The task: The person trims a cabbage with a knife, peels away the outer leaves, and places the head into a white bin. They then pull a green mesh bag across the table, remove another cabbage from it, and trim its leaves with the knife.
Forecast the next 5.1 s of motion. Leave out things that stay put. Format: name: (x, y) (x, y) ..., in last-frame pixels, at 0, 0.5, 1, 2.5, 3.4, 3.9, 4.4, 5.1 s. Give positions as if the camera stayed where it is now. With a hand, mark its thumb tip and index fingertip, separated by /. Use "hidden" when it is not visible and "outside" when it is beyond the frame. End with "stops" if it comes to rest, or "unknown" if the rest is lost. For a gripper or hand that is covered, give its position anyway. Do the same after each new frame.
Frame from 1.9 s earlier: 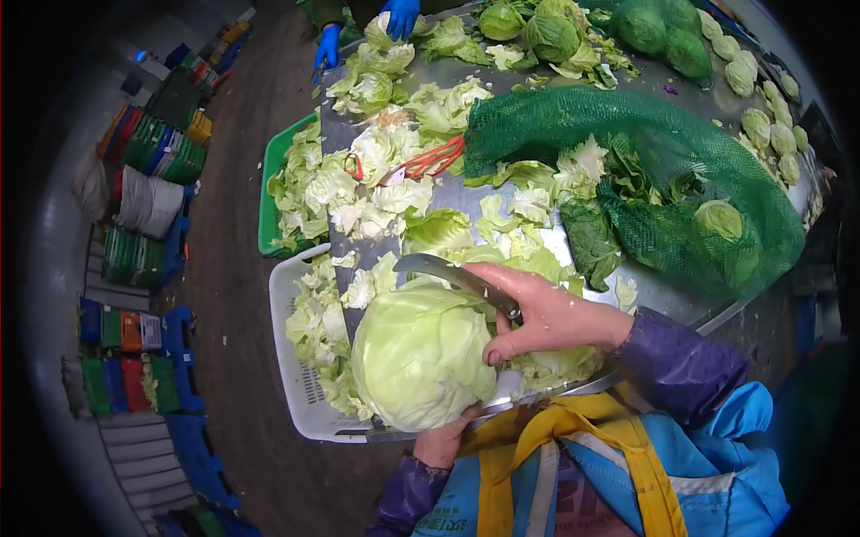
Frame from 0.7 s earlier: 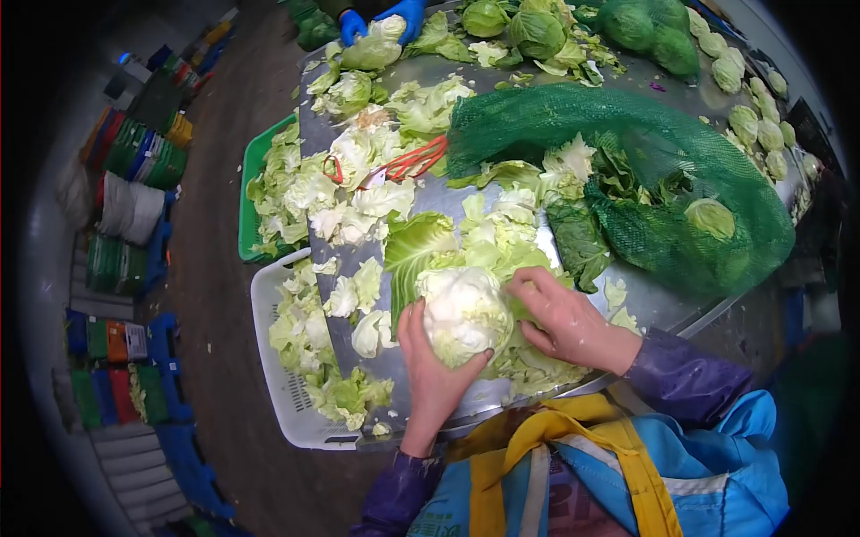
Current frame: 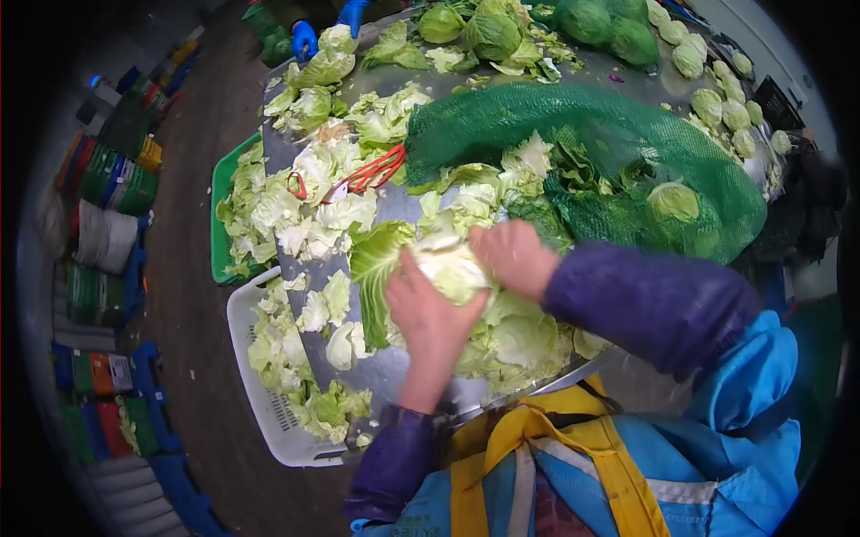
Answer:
curved knife: (454, 243) (462, 272) (461, 235) (422, 318) (455, 247) (470, 192) (483, 209) (461, 245)
pale peeled cabbage: (446, 275) (454, 300) (461, 304) (420, 330) (399, 354) (381, 355) (405, 362) (432, 381)
left hand: (479, 295)/(401, 257) (490, 327)/(426, 282) (497, 331)/(440, 292) (456, 363)/(387, 337) (429, 379)/(354, 357) (376, 375)/(339, 358) (355, 381)/(371, 358) (373, 375)/(413, 345)
right hand: (492, 248)/(488, 241) (496, 296)/(472, 268) (469, 253)/(466, 237) (443, 325)/(454, 301) (461, 288)/(473, 279) (478, 248)/(485, 211) (479, 271)/(484, 247) (506, 314)/(506, 297)

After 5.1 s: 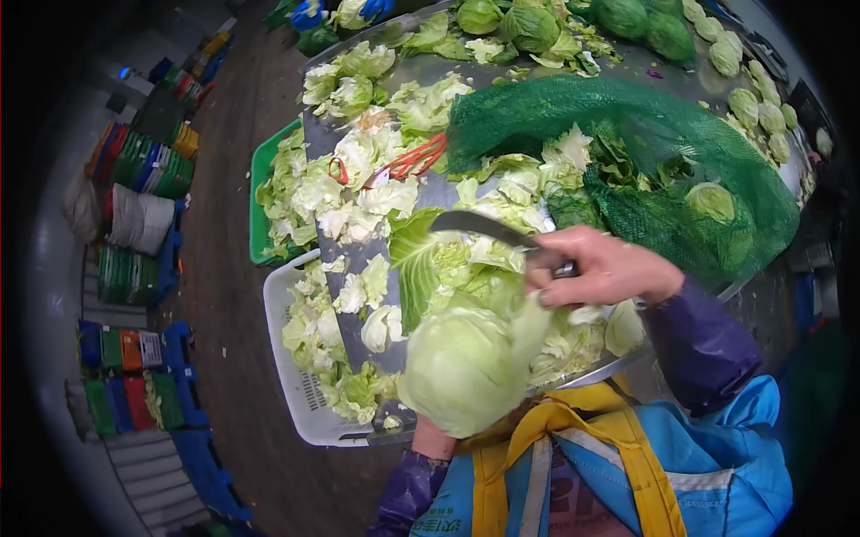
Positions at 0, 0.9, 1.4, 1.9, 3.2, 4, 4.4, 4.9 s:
curved knife: (500, 232) (586, 239) (730, 247) (783, 253) (753, 220) (632, 270) (411, 335) (639, 81)
pale peeled cabbage: (464, 368) (454, 324) (712, 222) (769, 210) (726, 129) stops
large green cabbage: (712, 219) (712, 219) (712, 219) (712, 219) (692, 248) (401, 352) (399, 310) (402, 373)
green mesh bag: (632, 150) (632, 150) (632, 150) (632, 150) (634, 165) (650, 164) (564, 207) (476, 227)
left hand: (406, 358)/(448, 331) (414, 323)/(448, 299) (624, 327)/(615, 246) (549, 283)/(540, 251) (657, 202)/(661, 225) (335, 369)/(363, 337) (394, 338)/(334, 309) (293, 335)/(303, 318)
right hand: (541, 302)/(542, 285) (561, 264)/(566, 204) (787, 238)/(749, 204) (799, 244)/(785, 233) (734, 237)/(732, 233) (819, 167)/(807, 159) (458, 398)/(471, 368) (618, 109)/(618, 89)

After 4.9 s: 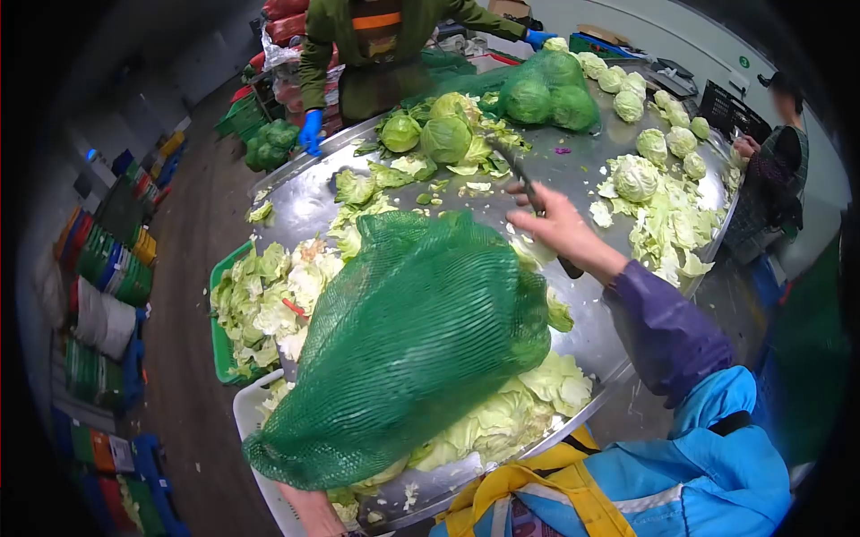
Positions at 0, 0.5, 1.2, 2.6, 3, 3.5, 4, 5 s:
curved knife: (527, 185) hidden hidden (479, 458) (450, 436) (410, 400) (401, 383) (403, 371)
large green cabbage: (374, 470) hidden hidden (358, 434) (373, 436) (368, 425) (374, 410) (371, 404)
green mesh bag: (410, 342) (420, 306) outside hidden hidden hidden hidden hidden
pile of loose cabbage leaves: (497, 416) (497, 416) (497, 416) (497, 416) (441, 318) (431, 308) stops
left hand: (272, 445)/(279, 430) (255, 432)/(265, 412) (251, 252)/(249, 194) (352, 454)/(302, 415) (376, 465)/(316, 436) (365, 441)/(314, 417) (384, 419)/(324, 402) (356, 400)/(317, 383)
right hand: (510, 218)/(512, 196) (477, 117)/(482, 111) (147, 145)/outside (503, 459)/(478, 455) (484, 356)/(467, 349) (438, 412)/(419, 393) (438, 392)/(427, 380) (442, 381)/(439, 373)

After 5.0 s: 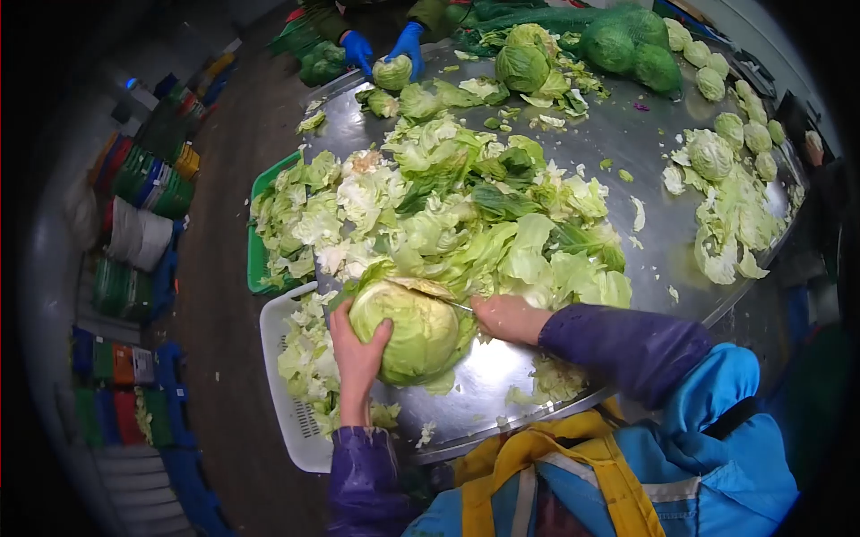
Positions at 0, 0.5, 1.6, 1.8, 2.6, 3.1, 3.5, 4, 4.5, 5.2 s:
curved knife: (446, 299) (420, 276) (613, 208) (549, 235) (342, 309) (475, 279) (506, 300) (483, 299) (506, 262) (482, 281)
large green cabbage: (407, 330) (394, 335) (403, 406) (411, 405) (393, 400) (451, 346) (465, 342) (479, 344) (444, 342) (485, 333)
pile of loose cabbage leaves: (497, 235) (497, 235) (514, 237) (464, 243) (314, 377) stops
left hand: (392, 324)/(352, 300) (377, 351)/(343, 329) (388, 434)/(341, 399) (397, 439)/(352, 399) (380, 434)/(349, 399) (432, 367)/(400, 336) (453, 357)/(410, 332) (475, 354)/(423, 324) (426, 363)/(384, 330) (492, 350)/(444, 308)
right hand: (485, 317)/(483, 308) (448, 291)/(439, 278) (602, 235)/(613, 235) (545, 256)/(554, 244) (365, 325)/(365, 315) (502, 302)/(487, 286) (526, 334)/(506, 307) (518, 324)/(494, 298) (504, 308)/(512, 281) (519, 307)/(494, 281)

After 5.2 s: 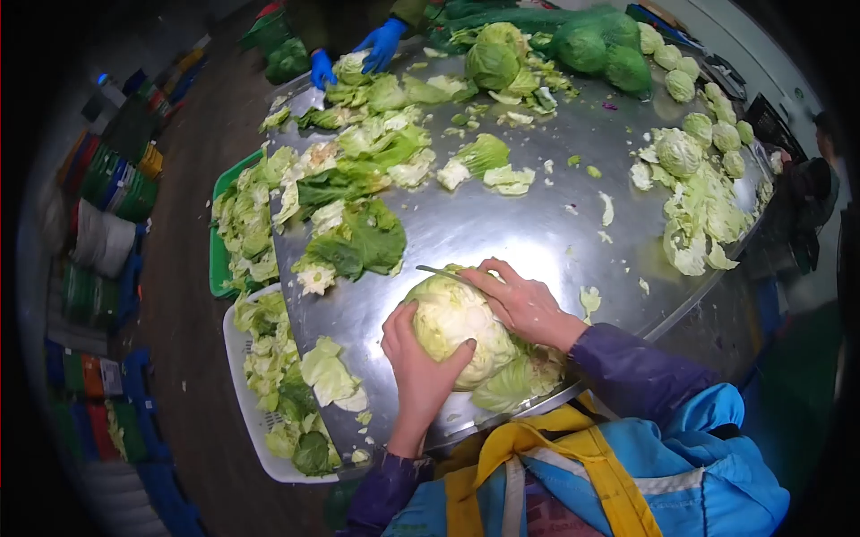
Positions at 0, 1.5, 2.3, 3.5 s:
curved knife: (454, 277) (449, 309) hidden (421, 262)
large green cabbage: (460, 330) (442, 329) (468, 321) (446, 305)
left hand: (467, 347)/(415, 306) (452, 345)/(382, 309) (484, 343)/(426, 302) (457, 326)/(389, 286)
right hand: (492, 302)/(466, 276) (495, 331)/(464, 305) (471, 258)/(460, 235) (463, 278)/(431, 255)

